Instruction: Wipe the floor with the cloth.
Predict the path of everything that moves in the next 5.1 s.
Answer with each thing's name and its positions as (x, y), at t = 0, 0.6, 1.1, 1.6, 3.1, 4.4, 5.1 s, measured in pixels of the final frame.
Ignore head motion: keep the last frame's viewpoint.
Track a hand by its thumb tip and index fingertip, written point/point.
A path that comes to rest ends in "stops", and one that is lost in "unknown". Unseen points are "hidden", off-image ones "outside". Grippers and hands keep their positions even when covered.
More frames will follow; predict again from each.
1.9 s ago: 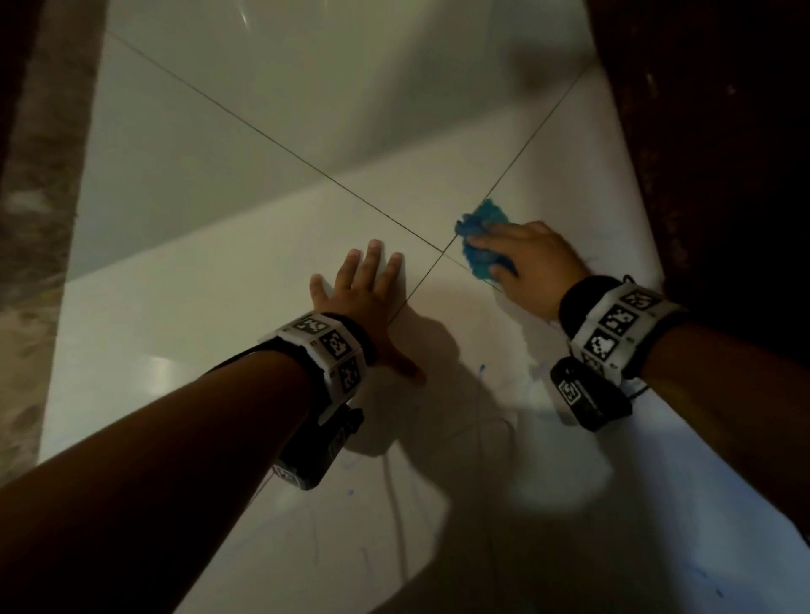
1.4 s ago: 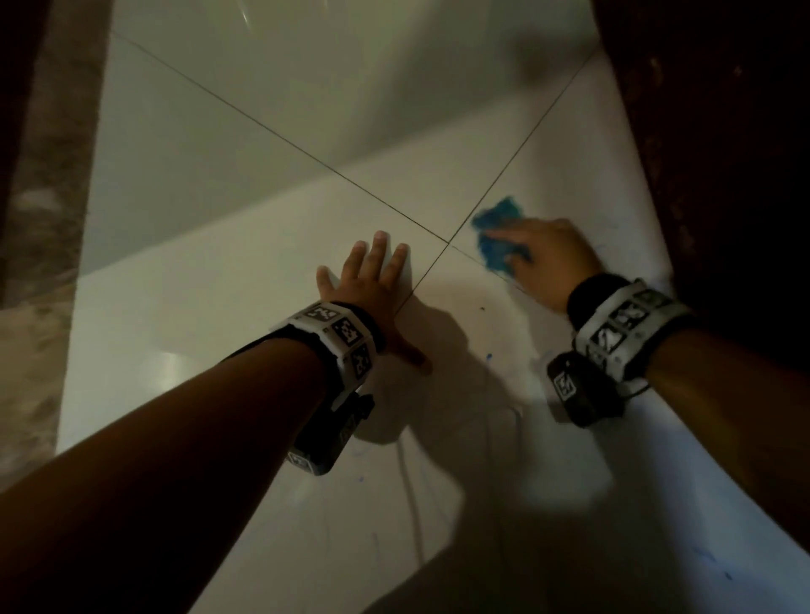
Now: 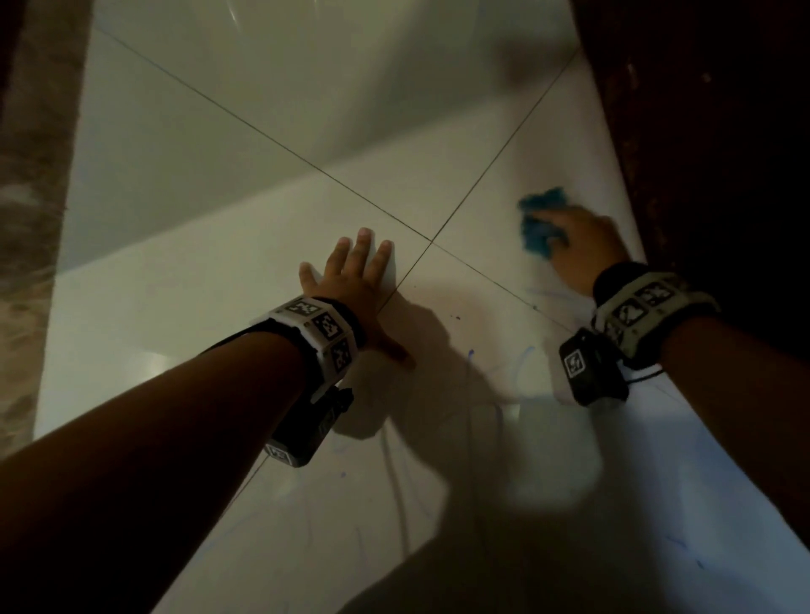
blue cloth: (542, 222) (572, 217) (564, 232) (530, 246) (418, 326) (493, 290) (578, 271)
left hand: (411, 365)/(386, 240) (412, 365)/(385, 240) (410, 366)/(385, 243) (412, 365)/(387, 240) (393, 383)/(358, 264) (416, 391)/(387, 267) (416, 392)/(387, 268)
right hand: (558, 241)/(532, 215) (567, 228)/(559, 205) (576, 244)/(560, 218) (526, 270)/(525, 237) (446, 342)/(411, 339) (513, 302)/(487, 282) (581, 277)/(566, 260)

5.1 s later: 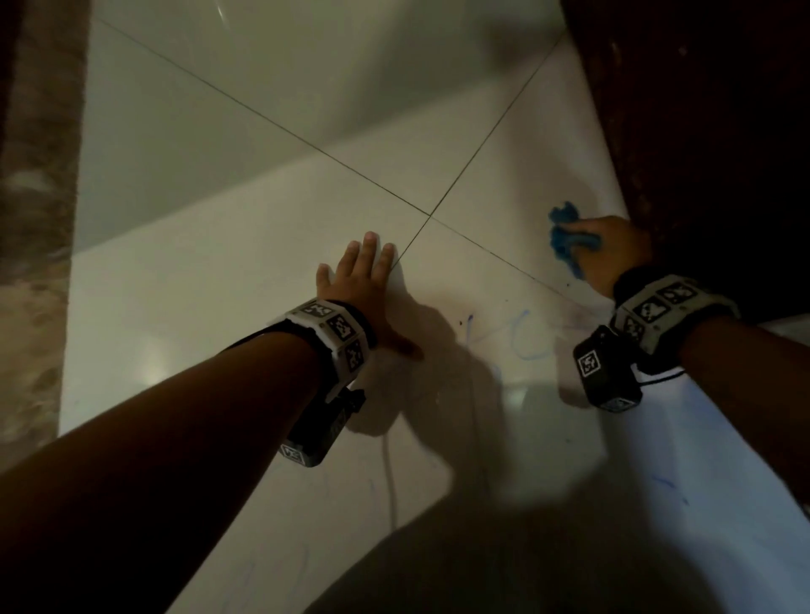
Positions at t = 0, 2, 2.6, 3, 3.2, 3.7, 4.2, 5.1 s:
blue cloth: (570, 239) (528, 237) (473, 257) (484, 242) (419, 297) (414, 301) (457, 255) (422, 255)
left hand: (421, 355)/(389, 241) (410, 367)/(388, 254) (401, 361)/(386, 256) (391, 379)/(365, 264) (390, 379)/(365, 263) (390, 381)/(366, 264) (388, 378)/(364, 263) (397, 372)/(363, 266)
right hand: (572, 245)/(558, 230) (536, 242)/(526, 221) (481, 268)/(470, 254) (494, 252)/(474, 233) (444, 309)/(409, 296) (436, 314)/(405, 298) (468, 267)/(450, 246) (434, 267)/(418, 252)

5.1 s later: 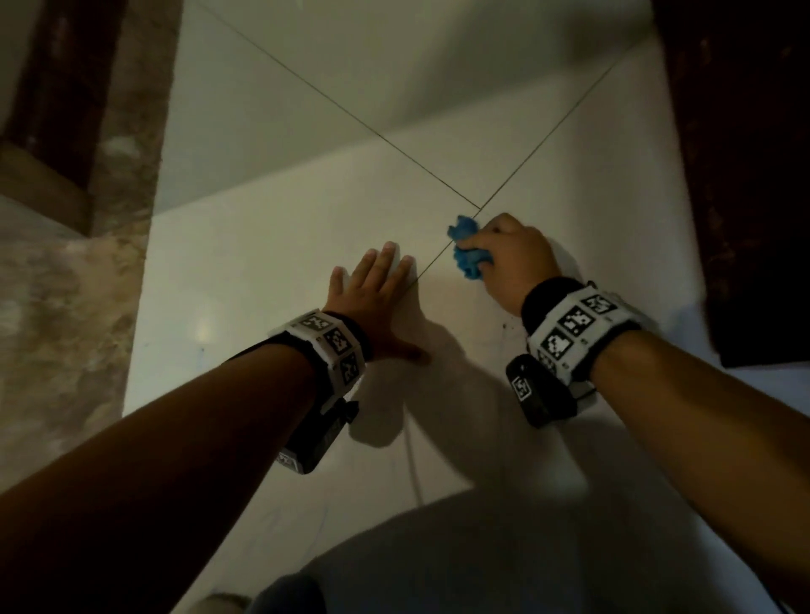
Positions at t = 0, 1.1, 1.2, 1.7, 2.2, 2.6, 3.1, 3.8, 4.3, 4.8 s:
blue cloth: (467, 248) (437, 271) (420, 268) (362, 264) (284, 330) (286, 306) (265, 352) (310, 232) (294, 256) (279, 320)
left hand: (429, 359)/(408, 253) (285, 423)/(237, 314) (282, 435)/(238, 321) (283, 440)/(240, 325) (283, 437)/(239, 324) (283, 438)/(232, 323) stops
right hand: (478, 261)/(463, 244) (446, 280)/(430, 251) (432, 279)/(414, 251) (357, 268)/(364, 259) (304, 340)/(273, 326) (288, 324)/(276, 306) (280, 359)/(252, 346) (319, 237)/(302, 219) (311, 267)/(284, 252) (300, 328)/(265, 317)

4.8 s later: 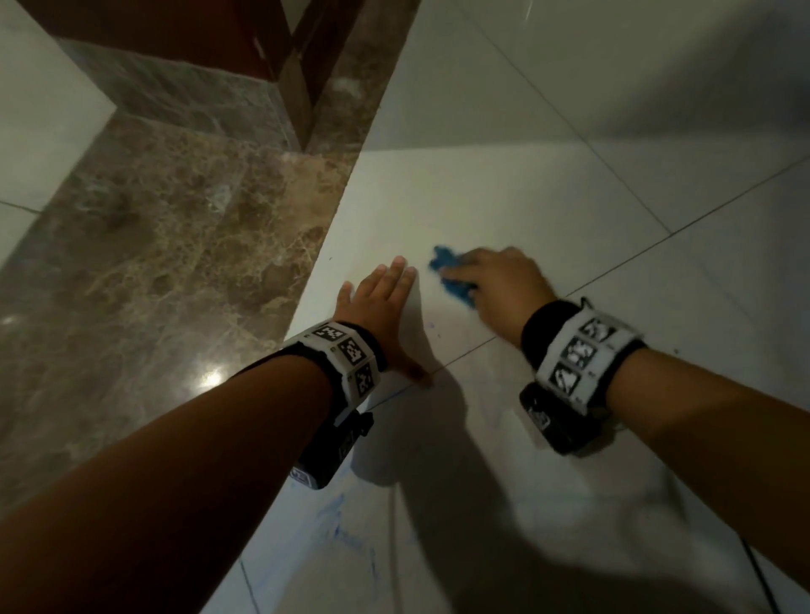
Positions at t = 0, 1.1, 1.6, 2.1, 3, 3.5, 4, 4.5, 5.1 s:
blue cloth: (453, 275) (501, 290) (528, 309) (478, 312) (349, 250) (357, 278) (360, 307) (364, 292) (361, 309)
left hand: (430, 380)/(411, 262) (428, 383)/(411, 263) (428, 384)/(411, 264) (426, 383)/(409, 270) (354, 357)/(320, 251) (354, 356)/(345, 245) (352, 357)/(349, 258) (330, 392)/(313, 275) (330, 391)/(313, 271)
right hand: (472, 288)/(440, 268) (509, 299)/(491, 283) (554, 311)/(520, 292) (506, 318)/(470, 296) (369, 257)/(345, 239) (373, 277)/(341, 266) (383, 308)/(350, 292) (382, 295)/(356, 277) (388, 302)/(353, 301)

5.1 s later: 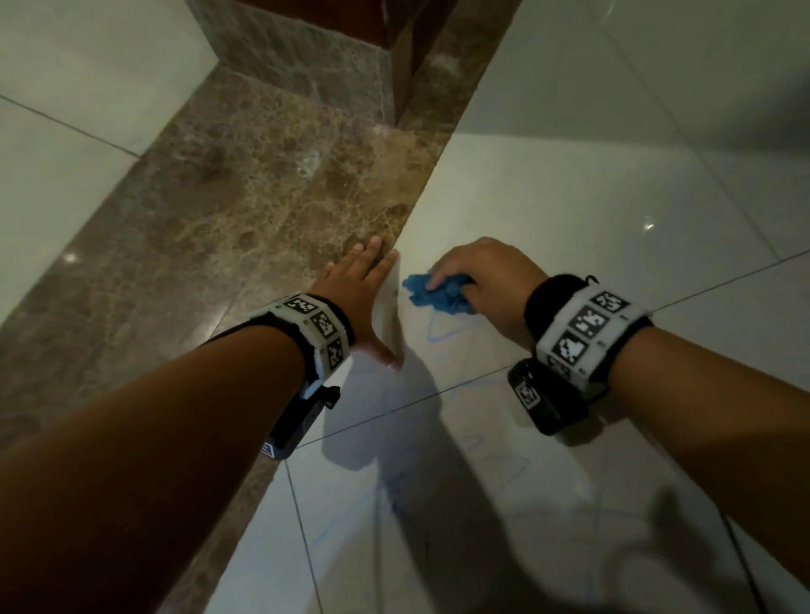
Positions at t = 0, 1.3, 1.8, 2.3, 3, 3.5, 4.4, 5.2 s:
blue cloth: (438, 292) (424, 311) (449, 304) (470, 308) (509, 324) (469, 319) (450, 357) (578, 317)
left hand: (397, 369)/(392, 248) (395, 369)/(391, 248) (431, 363)/(425, 238) (426, 389)/(435, 265) (425, 388)/(434, 263) (427, 391)/(432, 268) (427, 390)/(431, 265) (508, 401)/(514, 274)
right hand: (466, 290)/(430, 284) (442, 320)/(415, 300) (470, 315)/(442, 295) (491, 317)/(462, 294) (523, 338)/(497, 315) (489, 335)/(461, 308) (468, 365)/(437, 345) (587, 334)/(566, 305)

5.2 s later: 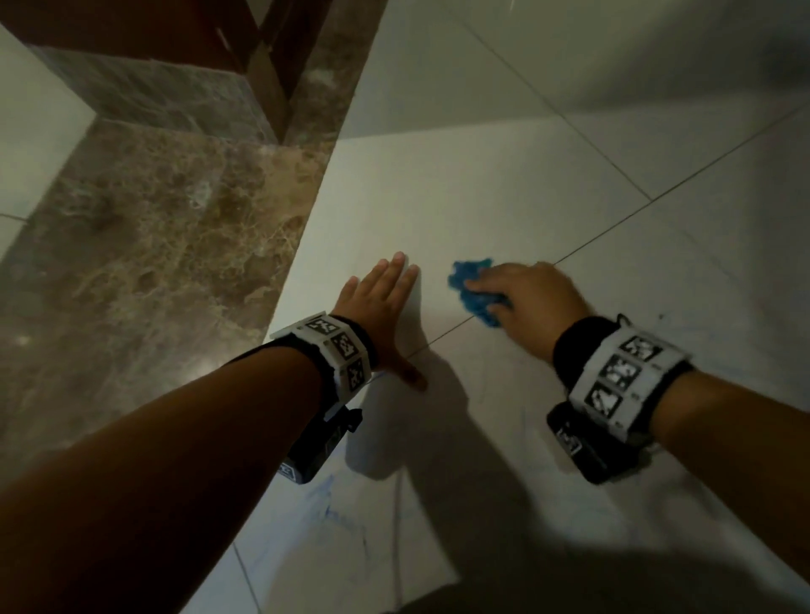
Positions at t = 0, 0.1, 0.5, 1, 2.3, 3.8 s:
blue cloth: (476, 290) (436, 331) (462, 307) (445, 341) (503, 315) (572, 258)
left hand: (425, 383)/(412, 261) (426, 383)/(413, 261) (424, 382)/(412, 260) (425, 383)/(411, 260) (459, 383)/(461, 263) (459, 382)/(462, 260)
right hand: (487, 303)/(464, 281) (456, 340)/(426, 322) (476, 319)/(447, 297) (463, 350)/(431, 334) (521, 318)/(493, 297) (588, 274)/(561, 250)

